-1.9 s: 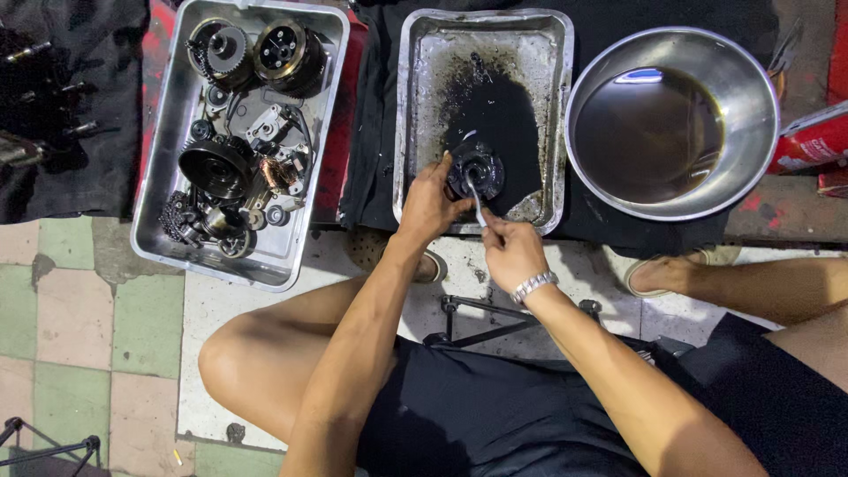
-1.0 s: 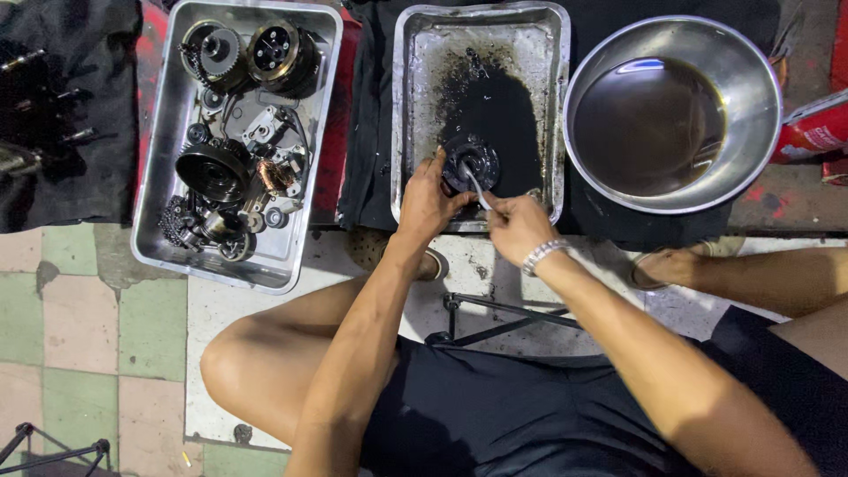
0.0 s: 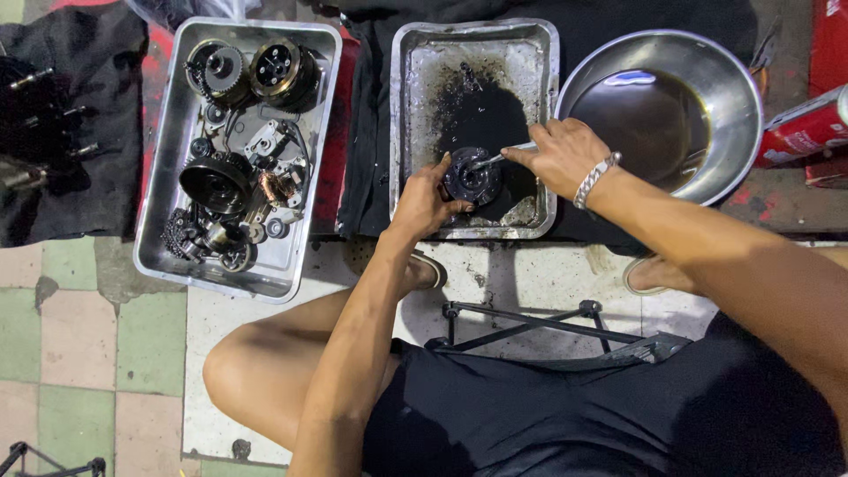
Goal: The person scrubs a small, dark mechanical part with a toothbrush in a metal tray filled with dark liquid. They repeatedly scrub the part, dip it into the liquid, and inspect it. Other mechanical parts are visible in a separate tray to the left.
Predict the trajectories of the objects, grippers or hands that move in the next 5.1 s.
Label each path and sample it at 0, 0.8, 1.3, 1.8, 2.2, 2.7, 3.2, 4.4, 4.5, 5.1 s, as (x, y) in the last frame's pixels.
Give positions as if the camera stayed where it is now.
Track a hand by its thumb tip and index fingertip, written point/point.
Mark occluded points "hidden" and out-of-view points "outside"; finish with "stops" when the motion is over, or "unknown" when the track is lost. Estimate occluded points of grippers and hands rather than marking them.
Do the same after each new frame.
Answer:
white toothbrush: (506, 154) (516, 191) (505, 199) (498, 176) (478, 184) (488, 172) (481, 155) (472, 183) (470, 186) (461, 186)
right hand: (535, 161)/(503, 149) (529, 222)/(525, 197) (515, 242)/(511, 216) (498, 209)/(498, 178) (488, 223)/(485, 192) (491, 211)/(492, 179) (487, 191)/(489, 161) (484, 230)/(481, 200) (481, 228)/(475, 196) (476, 222)/(467, 195)

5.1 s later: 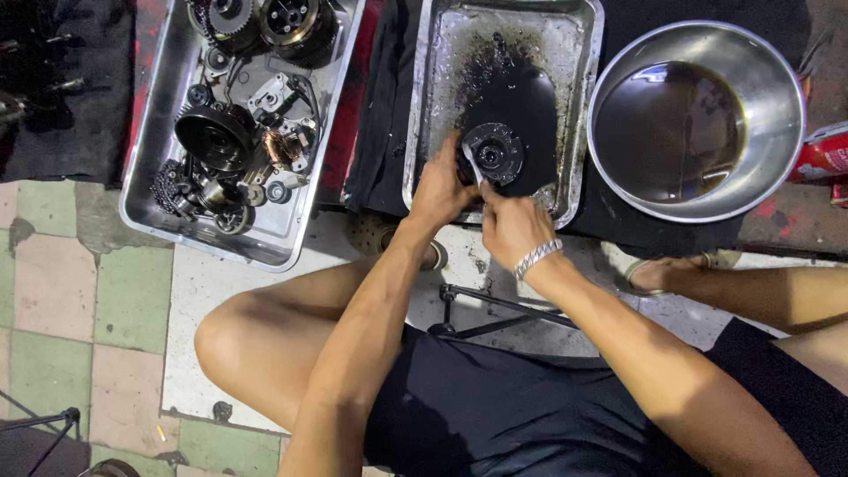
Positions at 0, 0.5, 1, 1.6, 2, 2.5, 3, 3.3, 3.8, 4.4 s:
white toothbrush: (477, 175) (507, 151) (489, 189) (484, 182) (493, 176) (503, 184) (507, 188) (502, 184) (514, 190) (519, 179)
right hand: (490, 214)/(482, 184) (511, 190)/(508, 162) (499, 229)/(493, 201) (508, 210)/(491, 187) (512, 205)/(499, 180) (530, 210)/(513, 191) (553, 210)/(521, 191) (533, 206)/(512, 188) (546, 220)/(529, 202) (522, 220)/(520, 191)

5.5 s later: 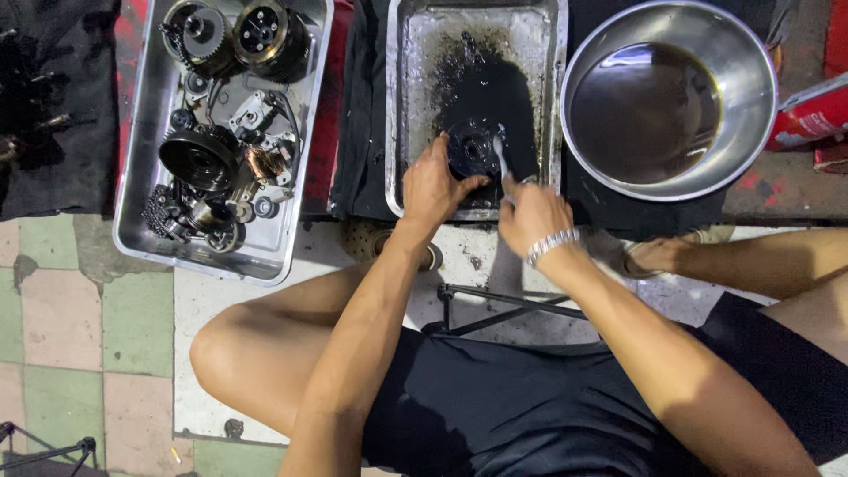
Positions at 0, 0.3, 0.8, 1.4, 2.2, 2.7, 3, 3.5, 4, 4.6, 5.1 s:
white toothbrush: (504, 168) (506, 154) (502, 175) (508, 158) (504, 116) (526, 141) (516, 116) (527, 140) (524, 129) (493, 167) (494, 175)
right hand: (509, 206)/(504, 179) (510, 188)/(507, 162) (522, 216)/(509, 192) (535, 186)/(519, 165) (531, 105)/(508, 105) (573, 136)/(537, 138) (582, 127)/(529, 123) (567, 140)/(541, 137) (583, 119)/(538, 121) (504, 184)/(499, 174) (503, 198)/(499, 187)

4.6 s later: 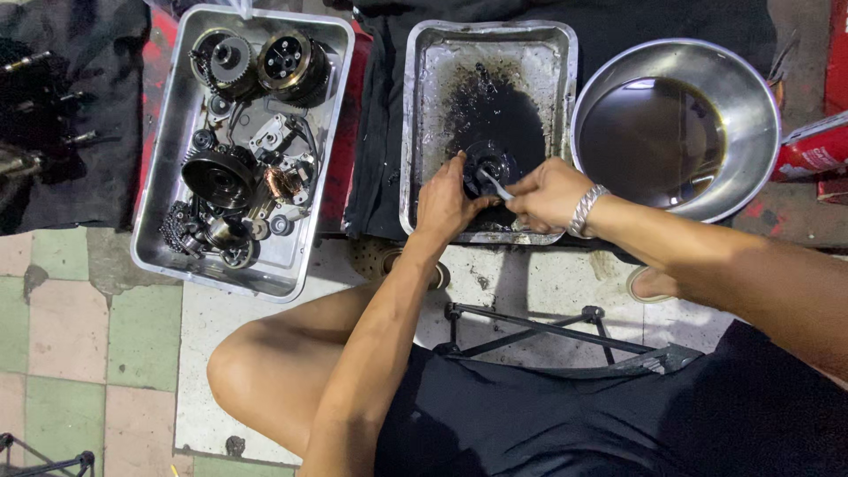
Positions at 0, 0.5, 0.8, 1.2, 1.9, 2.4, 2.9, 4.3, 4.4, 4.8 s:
white toothbrush: (501, 189) (501, 197) (506, 204) (500, 200) (525, 196) (536, 169) (507, 212) (515, 176) (518, 169) (522, 174)
left hand: (496, 203)/(460, 150) (495, 203)/(463, 154) (500, 211)/(469, 158) (495, 204)/(466, 156) (495, 206)/(463, 151) (481, 205)/(476, 139) (469, 191)/(455, 186) (467, 179)/(454, 178) stops
right hand: (511, 206)/(506, 196) (509, 219)/(505, 208) (526, 229)/(517, 212) (502, 222)/(501, 213) (550, 217)/(539, 201) (587, 171)/(550, 167) (518, 240)/(518, 226) (555, 191)/(528, 175) stops

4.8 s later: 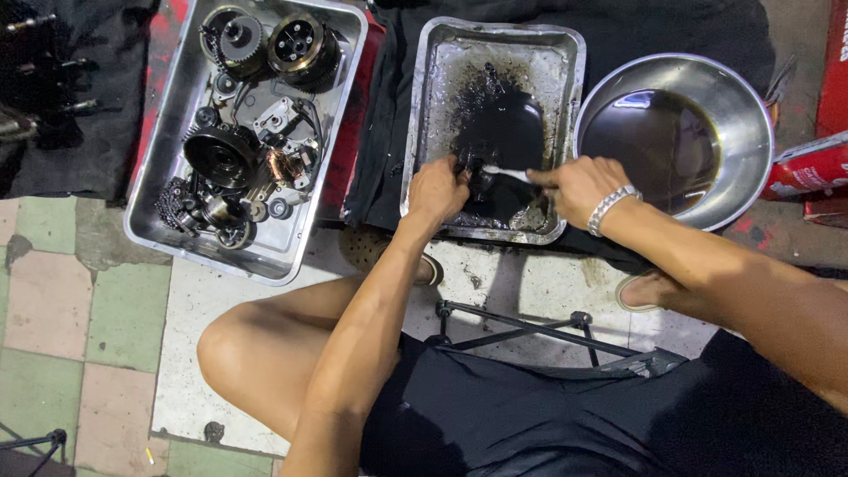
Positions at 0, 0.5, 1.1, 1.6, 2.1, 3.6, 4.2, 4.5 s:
white toothbrush: (518, 175) (509, 194) (497, 190) (499, 202) (496, 208) (519, 180) (502, 208) (464, 199)
left hand: (465, 176)/(455, 171) (467, 179)/(454, 175) (471, 177)/(457, 178) (469, 180)/(456, 179) (464, 170)/(452, 172) (460, 174)/(454, 167) (460, 177)/(452, 170) (454, 197)/(454, 190)
right hand: (549, 187)/(528, 172) (528, 230)/(518, 205) (502, 230)/(501, 203) (502, 229)/(501, 208) (508, 234)/(505, 216) (558, 198)/(530, 177) (523, 243)/(514, 224) (467, 223)/(465, 208)

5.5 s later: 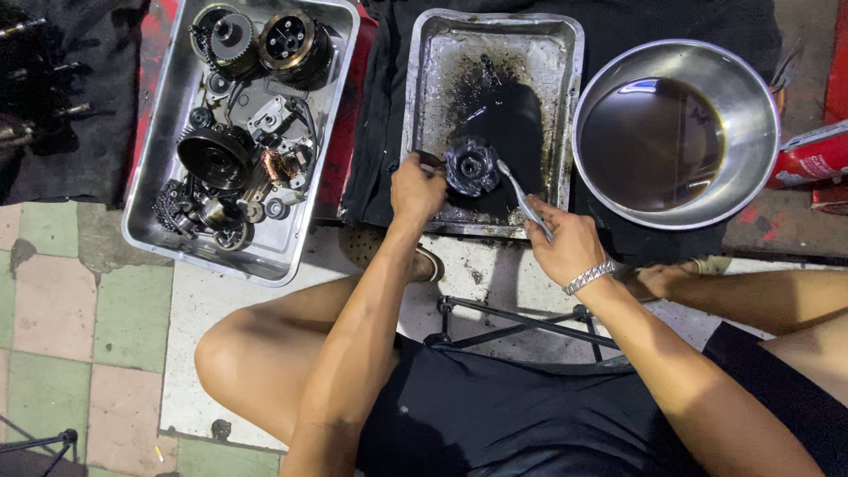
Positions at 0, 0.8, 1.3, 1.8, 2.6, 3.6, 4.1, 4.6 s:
white toothbrush: (521, 197) (496, 171) (504, 166) (510, 190) (499, 192) (491, 192) (491, 188) (504, 169)
right hand: (528, 222)/(529, 195) (515, 198)/(506, 178) (534, 182)/(521, 174) (532, 201)/(522, 194) (520, 215)/(513, 202) (508, 219)/(500, 204) (519, 219)/(507, 208) (547, 162)/(513, 164)

